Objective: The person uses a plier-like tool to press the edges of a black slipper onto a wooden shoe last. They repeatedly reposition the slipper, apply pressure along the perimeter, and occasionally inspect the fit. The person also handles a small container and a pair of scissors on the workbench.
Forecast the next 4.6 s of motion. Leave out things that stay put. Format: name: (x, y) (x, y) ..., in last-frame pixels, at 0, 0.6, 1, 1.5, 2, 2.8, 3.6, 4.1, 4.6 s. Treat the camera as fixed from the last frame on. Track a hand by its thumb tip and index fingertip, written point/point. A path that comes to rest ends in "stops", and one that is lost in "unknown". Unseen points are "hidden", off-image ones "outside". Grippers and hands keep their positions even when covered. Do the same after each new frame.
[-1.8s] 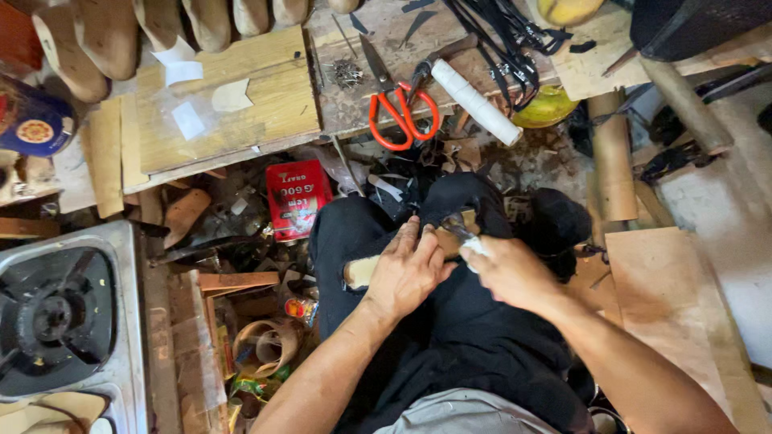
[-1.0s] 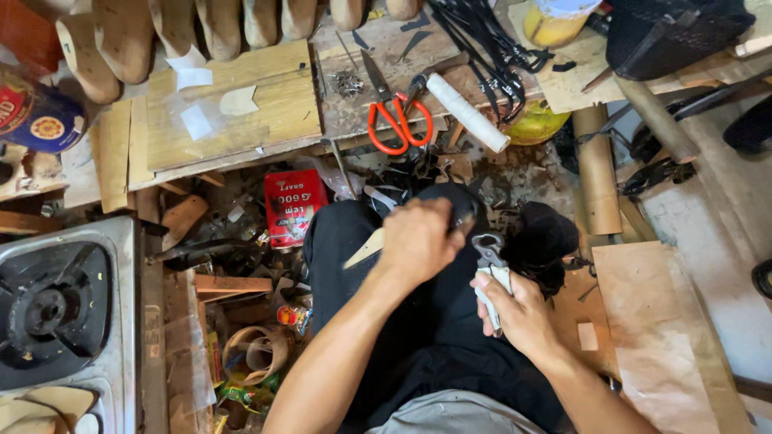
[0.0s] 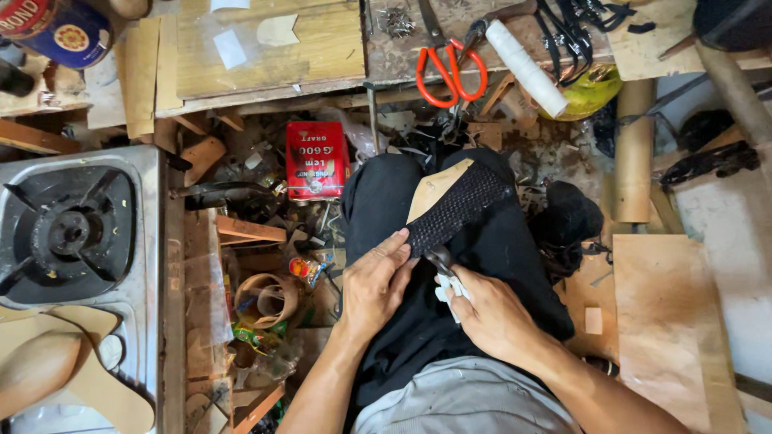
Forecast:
black slipper on a wooden shoe last: (456, 207) (451, 203) (452, 204) (461, 203) (454, 199) (453, 203) (449, 230) (461, 226) (456, 222)
metal pincers with white-wrapped handles: (449, 281) (443, 271) (439, 266) (457, 271) (456, 262) (478, 270) (547, 222) (561, 264) (541, 302)
left hand: (409, 262)/(403, 250) (406, 253)/(398, 242) (408, 251)/(410, 221) (420, 250)/(421, 221) (415, 239)/(413, 216) (406, 233)/(405, 211) (398, 253)/(398, 225) (395, 224)/(397, 191) (388, 221)/(405, 200)
right hand: (453, 294)/(443, 276) (434, 271)/(436, 249) (449, 279)/(449, 264) (455, 279)/(443, 269) (455, 270)/(455, 257) (456, 262)/(453, 253) (539, 212)/(529, 211) (509, 265)/(528, 243) (504, 280)/(527, 261)

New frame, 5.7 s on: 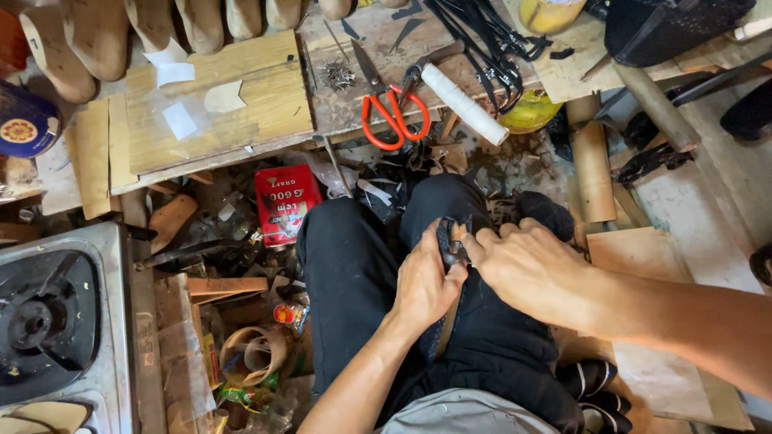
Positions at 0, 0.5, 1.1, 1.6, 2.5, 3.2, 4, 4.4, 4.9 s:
black slipper on a wooden shoe last: (446, 289) (442, 292) (443, 293) (438, 291) (442, 292) (440, 299) (459, 313) (467, 319) (447, 312)
metal pincers with white-wrapped handles: (466, 253) (463, 256) (482, 257) (469, 257) (485, 261) (501, 281) (532, 282) (523, 301) (495, 293)
left hand: (459, 262)/(438, 216) (451, 269)/(432, 217) (450, 258)/(429, 216) (441, 245)/(436, 211) (444, 245)/(438, 212) (437, 276)/(437, 226) (459, 296)/(464, 247) (465, 301)/(475, 257) (443, 283)/(458, 237)
right hand: (502, 265)/(465, 227) (496, 269)/(460, 231) (499, 271)/(469, 241) (485, 276)/(464, 237) (486, 275)/(474, 242) (499, 290)/(485, 295) (521, 304)/(534, 316) (530, 317)/(519, 322) (482, 299)/(485, 312)

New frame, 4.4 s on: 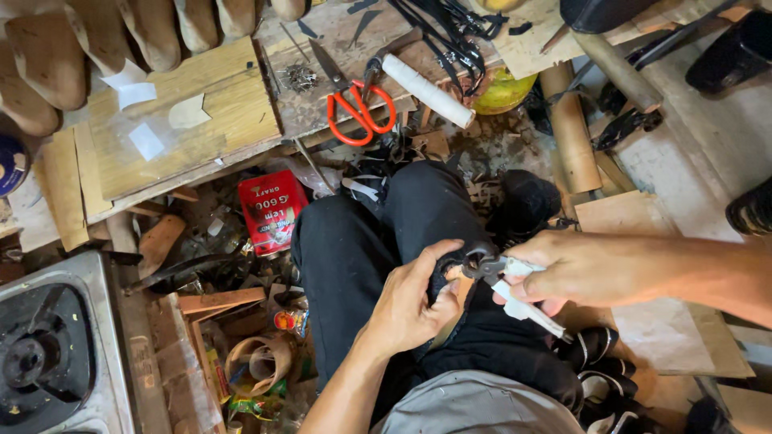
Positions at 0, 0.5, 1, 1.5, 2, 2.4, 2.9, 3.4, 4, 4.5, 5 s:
black slipper on a wooden shoe last: (456, 304) (437, 300) (434, 303) (420, 298) (420, 294) (415, 297) (426, 283) (423, 285) (441, 294) (440, 295) (431, 289)
metal pincers with white-wrapped handles: (509, 280) (483, 275) (481, 266) (456, 280) (455, 264) (447, 285) (451, 240) (450, 252) (465, 242) (468, 246) (470, 259)
left hand: (452, 287)/(457, 243) (430, 271)/(439, 224) (429, 277)/(434, 230) (403, 250)/(402, 233) (407, 270)/(399, 227) (396, 272)/(379, 217) (421, 243)/(399, 198) (412, 251)/(401, 207) (438, 248)/(421, 205) (445, 249)/(421, 204) (432, 240)/(430, 207)
right hand: (517, 294)/(508, 301) (470, 283)/(475, 295) (472, 283)/(491, 290) (450, 286)/(456, 297) (456, 285)/(457, 275) (440, 290)/(443, 290) (475, 253)/(447, 226) (466, 267)/(441, 229) (494, 259)/(461, 219) (499, 260)/(466, 219) (478, 275)/(461, 232)

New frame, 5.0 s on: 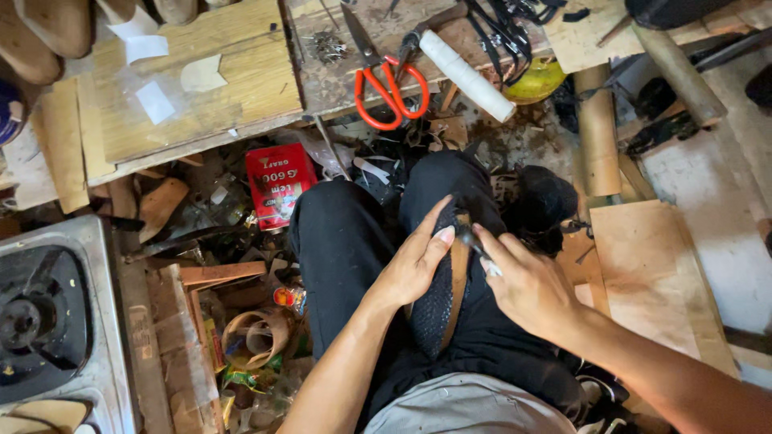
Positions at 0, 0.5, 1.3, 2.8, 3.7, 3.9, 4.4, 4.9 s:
black slipper on a wooden shoe last: (442, 285) (445, 289) (439, 293) (427, 298) (434, 297) (419, 290) (442, 284) (437, 286)
metal pincers with white-wrapped handles: (485, 258) (493, 281) (472, 269) (608, 392) (450, 286) (478, 293) (473, 247) (469, 252)
left hand: (449, 235)/(449, 199) (446, 261)/(440, 222) (437, 264)/(441, 219) (405, 280)/(405, 231) (422, 289)/(408, 238) (414, 280)/(401, 232) (443, 250)/(412, 196) (435, 230)/(438, 191)
right hand: (491, 275)/(479, 229) (497, 292)/(475, 288) (461, 275)/(469, 274) (500, 328)/(495, 329) (470, 311)/(471, 309) (469, 304)/(468, 308) (486, 262)/(462, 224) (489, 266)/(470, 222)

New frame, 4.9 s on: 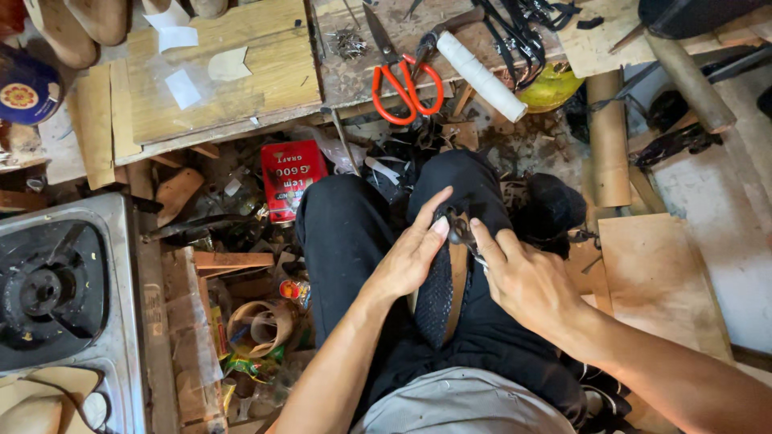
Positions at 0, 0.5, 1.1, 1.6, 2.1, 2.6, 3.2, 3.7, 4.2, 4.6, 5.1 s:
black slipper on a wooden shoe last: (442, 282) (458, 285) (457, 288) (455, 287) (455, 287) (451, 278) (443, 278) (436, 278) (446, 278) (455, 281) (457, 283)
metal pincers with white-wrapped handles: (475, 251) (497, 247) (500, 254) (504, 258) (494, 256) (504, 267) (481, 217) (474, 217) (472, 221) (471, 214) (477, 219)
left hand: (443, 227)/(448, 190) (464, 238)/(459, 196) (462, 228)/(464, 200) (462, 234)/(460, 198) (464, 228)/(470, 197) (433, 229)/(455, 210) (412, 215)/(452, 211) (409, 211)/(453, 215) (415, 216)/(447, 219) (438, 224)/(461, 228) (439, 224)/(463, 228)
right hand: (494, 265)/(477, 220) (518, 267)/(497, 217) (505, 276)/(494, 224) (506, 275)/(498, 231) (501, 279)/(497, 227) (490, 275)/(494, 241) (455, 234)/(459, 197) (452, 234)/(448, 215) (446, 237)/(460, 193) (447, 234)/(460, 192) (456, 245)/(467, 201)

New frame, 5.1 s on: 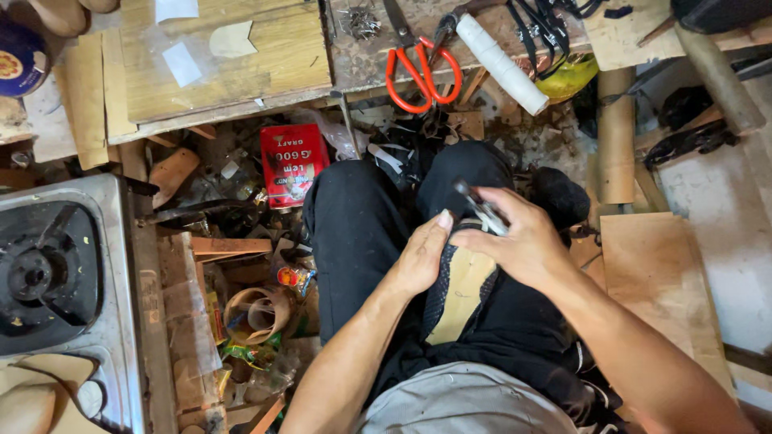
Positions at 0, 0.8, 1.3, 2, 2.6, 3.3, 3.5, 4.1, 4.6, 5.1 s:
black slipper on a wooden shoe last: (462, 277) (458, 275) (443, 270) (446, 269) (427, 243) (443, 269) (440, 273) (428, 263) (434, 236) (434, 229)
metal pincers with white-wrapped handles: (489, 215) (513, 343) (513, 343) (513, 343) (513, 343) (513, 343) (513, 343) (513, 343) hidden hidden
left hand: (445, 216)/(469, 221) (432, 212)/(458, 218) (409, 207)/(444, 210) (409, 209)/(441, 205) (417, 191)/(419, 178) (444, 242)/(441, 212) (444, 248)/(442, 217) (431, 210)/(423, 189) (438, 221)/(421, 186) (450, 224)/(428, 184)
right hand: (464, 240)/(477, 195) (468, 249)/(480, 215) (482, 232)/(476, 208) (478, 207)/(476, 193) (509, 227)/(508, 211) (481, 221)/(477, 211) (463, 221)/(462, 210) (531, 120)/(531, 107) outside outside

